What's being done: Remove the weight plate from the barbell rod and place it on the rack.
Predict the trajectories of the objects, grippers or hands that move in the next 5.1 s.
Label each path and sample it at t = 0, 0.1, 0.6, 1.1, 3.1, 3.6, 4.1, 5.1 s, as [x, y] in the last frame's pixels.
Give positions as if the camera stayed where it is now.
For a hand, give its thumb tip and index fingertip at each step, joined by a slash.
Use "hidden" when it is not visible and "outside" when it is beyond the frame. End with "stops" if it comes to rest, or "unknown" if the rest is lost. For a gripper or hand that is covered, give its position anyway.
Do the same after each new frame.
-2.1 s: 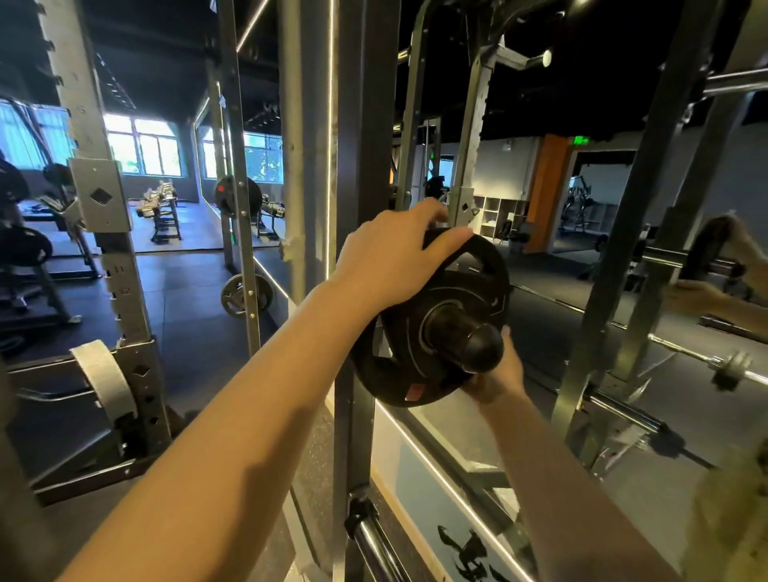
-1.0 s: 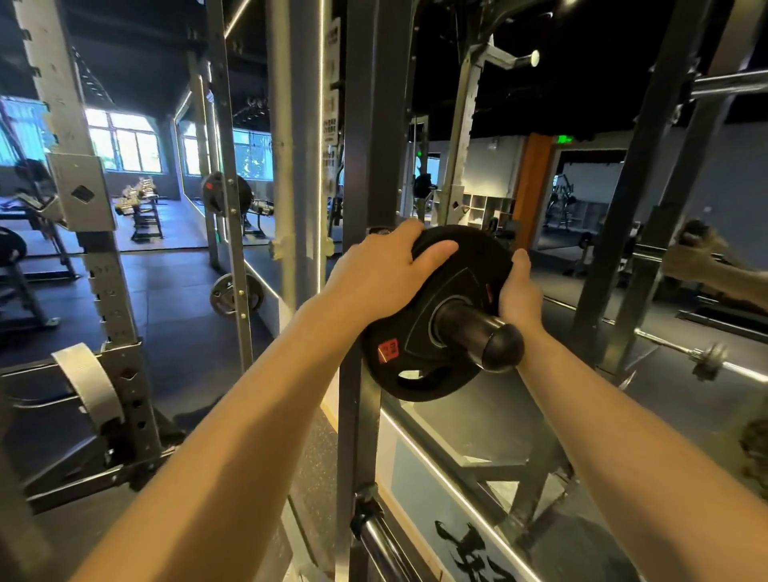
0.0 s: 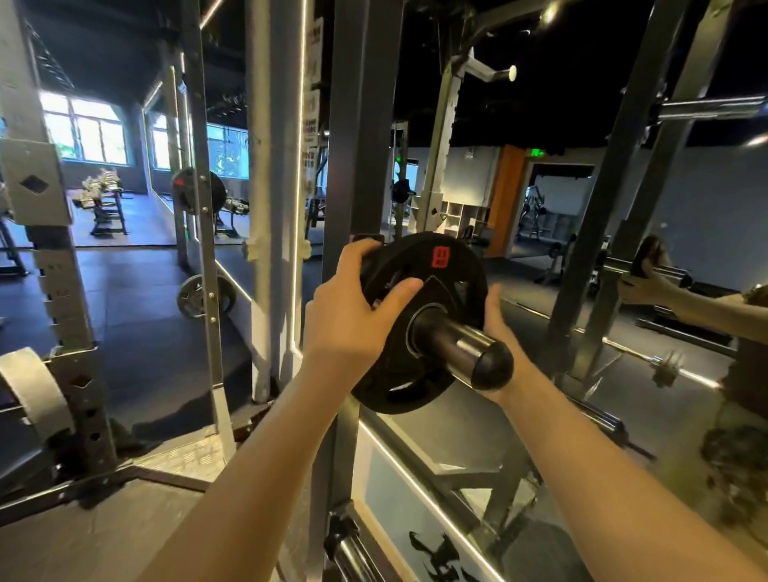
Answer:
black 2.5 kg weight plate: [415, 324] [416, 323] [414, 325] [409, 316] [373, 291] [366, 294] [371, 302] hidden
left hand: [414, 278]/[381, 239] [423, 272]/[394, 235] [411, 249]/[400, 236] [392, 217]/[393, 217] [349, 242]/[342, 235] [334, 257]/[332, 248] outside unknown
right hand: [487, 281]/[443, 314] [487, 291]/[441, 318] [411, 236]/[403, 243] [459, 236]/[435, 256] unknown

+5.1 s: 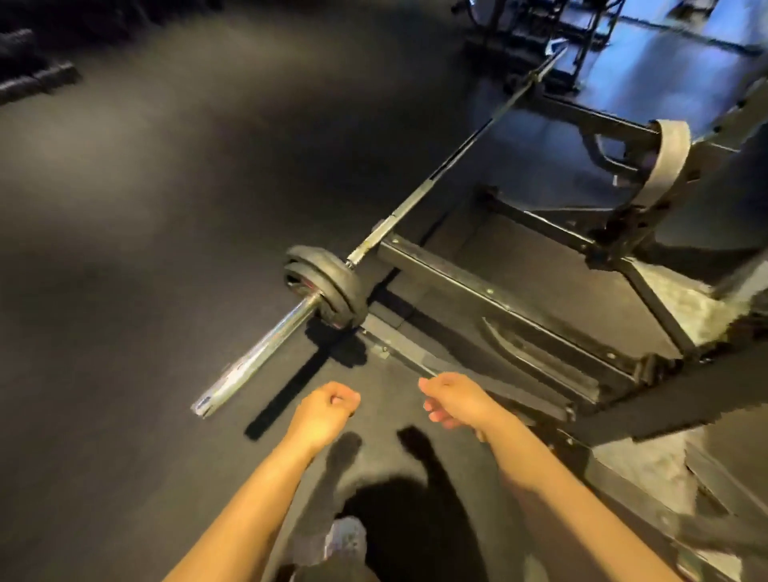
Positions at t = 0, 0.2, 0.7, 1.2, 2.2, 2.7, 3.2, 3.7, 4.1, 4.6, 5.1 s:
black 2.5 kg weight plate: [317, 295] [317, 295] [317, 295] [305, 298] [296, 310] [296, 316] [287, 318] [293, 326] [295, 336] [284, 329] [283, 333]
left hand: [356, 398]/[358, 403] [284, 378]/[283, 385] [278, 290]/[267, 298] [308, 267]/[278, 258] [284, 288]/[272, 272] [282, 290]/[276, 279] [274, 297]/[270, 285] [262, 287]/[269, 284] [268, 305]/[271, 298] [265, 298]/[274, 305] [257, 279]/[262, 282]
right hand: [420, 381]/[426, 397] [347, 364]/[356, 373] [332, 292]/[347, 318] [320, 287]/[328, 312] [289, 302]/[312, 300] [292, 323]/[310, 314] [298, 315]/[303, 308] [302, 341]/[310, 334] [294, 358]/[308, 346] [279, 328]/[287, 315] [283, 340]/[290, 329]

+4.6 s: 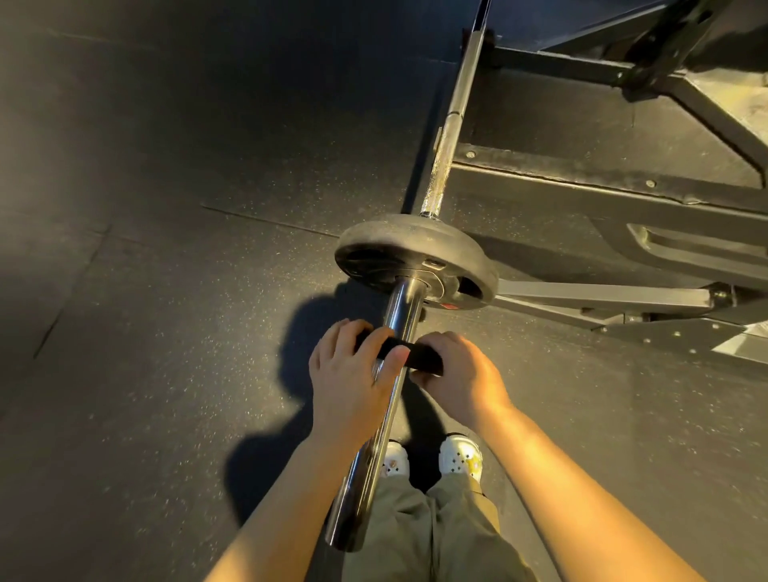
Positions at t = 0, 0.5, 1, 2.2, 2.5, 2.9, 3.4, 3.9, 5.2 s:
black 2.5 kg weight plate: [398, 353] [393, 354] [398, 408] [387, 406] [380, 410] [385, 444] [382, 460] [375, 448] [362, 480]
left hand: [394, 343]/[386, 334] [336, 301]/[337, 297] [362, 366]/[366, 384] [342, 372]/[340, 368] [341, 377]/[340, 384] [367, 415]/[352, 418] [346, 438]/[356, 433] [332, 389]/[326, 385] [320, 445]/[331, 447]
right hand: [416, 369]/[413, 342] [423, 381]/[423, 358] [426, 434]/[421, 406] [407, 441]/[409, 408] [387, 437]/[399, 384] [396, 466]/[395, 443] [405, 483]/[399, 448] [406, 482]/[403, 456] [376, 505]/[392, 485]

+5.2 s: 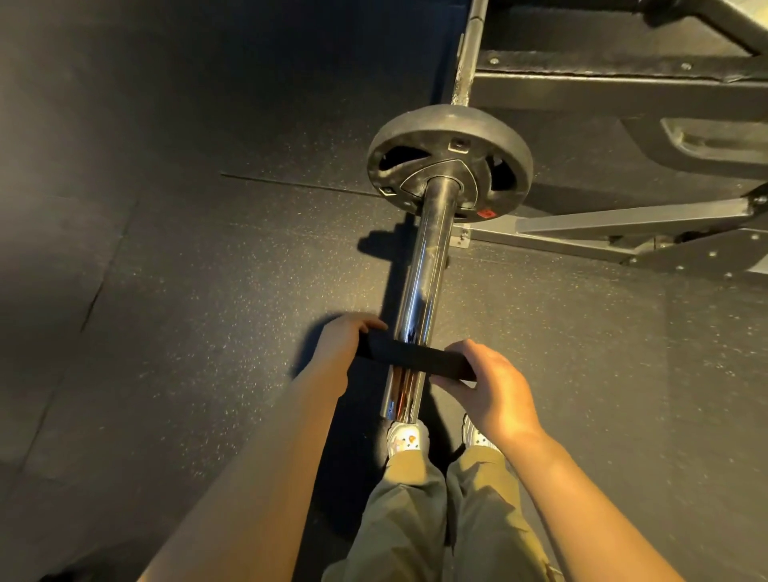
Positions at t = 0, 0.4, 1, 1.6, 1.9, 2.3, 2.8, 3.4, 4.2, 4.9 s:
black 2.5 kg weight plate: [415, 358] [416, 370] [415, 370] [410, 402] [399, 402] [402, 402] [400, 409] [401, 414] [401, 415] [408, 477]
left hand: [372, 332]/[383, 330] [366, 341]/[381, 342] [365, 342]/[382, 340] [353, 362]/[363, 371] [359, 397]/[351, 359] [372, 415]/[355, 373] [369, 422]/[352, 380] [370, 428]/[348, 385] [365, 428]/[352, 385] [373, 447]/[369, 446]
right hand: [431, 377]/[444, 360] [433, 387]/[445, 370] [432, 391]/[447, 373] [424, 425]/[444, 401] [425, 428]/[444, 402] [428, 427]/[450, 409] [425, 431]/[452, 416] [423, 442]/[450, 426] [420, 437]/[444, 414] [423, 448]/[466, 466]

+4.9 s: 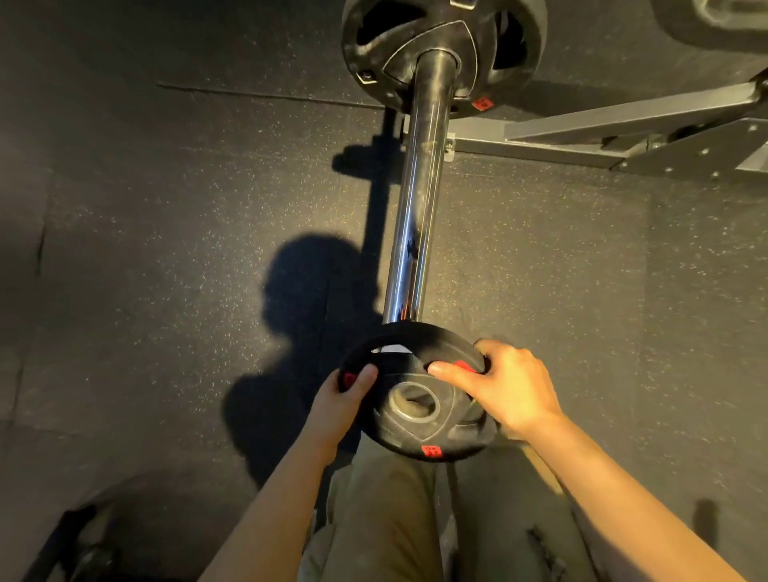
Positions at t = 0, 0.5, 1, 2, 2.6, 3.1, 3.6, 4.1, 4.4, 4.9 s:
black 2.5 kg weight plate: [416, 394] [530, 408] outside hidden hidden hidden hidden hidden hidden hidden
left hand: [377, 369]/[372, 369] [481, 363]/[466, 383] outside unknown
right hand: [432, 364]/[476, 378] [595, 309]/[612, 365] outside unknown

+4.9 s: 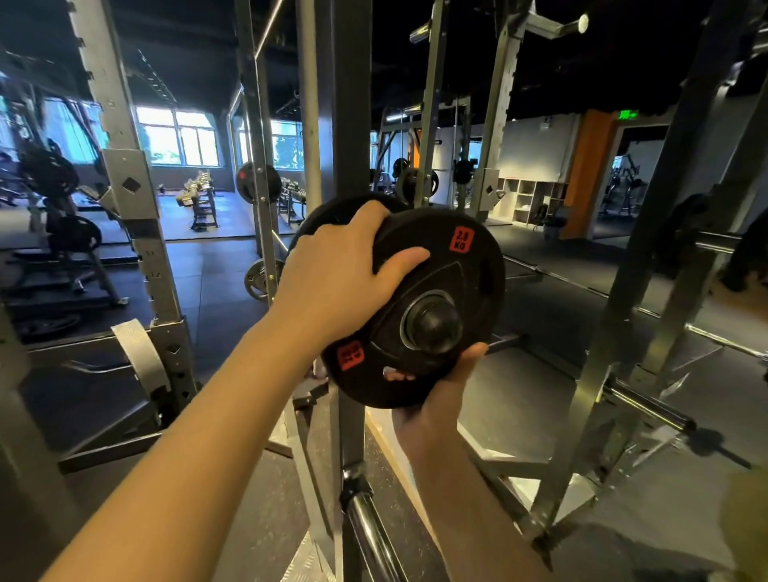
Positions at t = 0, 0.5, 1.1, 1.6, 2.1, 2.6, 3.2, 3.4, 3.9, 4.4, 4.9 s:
black 2.5 kg weight plate: [336, 214] [336, 214] [336, 214] [336, 214] [331, 256] [335, 254] [334, 259] [299, 233] stops
black 2.5 kg weight plate: [420, 312] [388, 309] [372, 304] [391, 302] [351, 300] [376, 295] [408, 300] [376, 296] [381, 291] [390, 294] [378, 290]
left hand: [426, 241]/[393, 217] [370, 315]/[331, 255] [368, 345]/[348, 300] [395, 222]/[395, 188] [333, 222]/[324, 218] [328, 230]/[325, 233] [327, 227]/[322, 234] [283, 222]/[289, 206] [339, 269]/[330, 239] [381, 192]/[370, 162] [324, 254]/[313, 224]
right hand: [468, 340]/[427, 316] [522, 300]/[519, 305] [424, 191]/[427, 211] [491, 275]/[446, 293] [314, 225]/[345, 225] [437, 190]/[428, 215] [451, 323]/[436, 333] [490, 207]/[486, 212] [394, 186]/[398, 209] [469, 270]/[418, 289] [364, 205]/[378, 211]

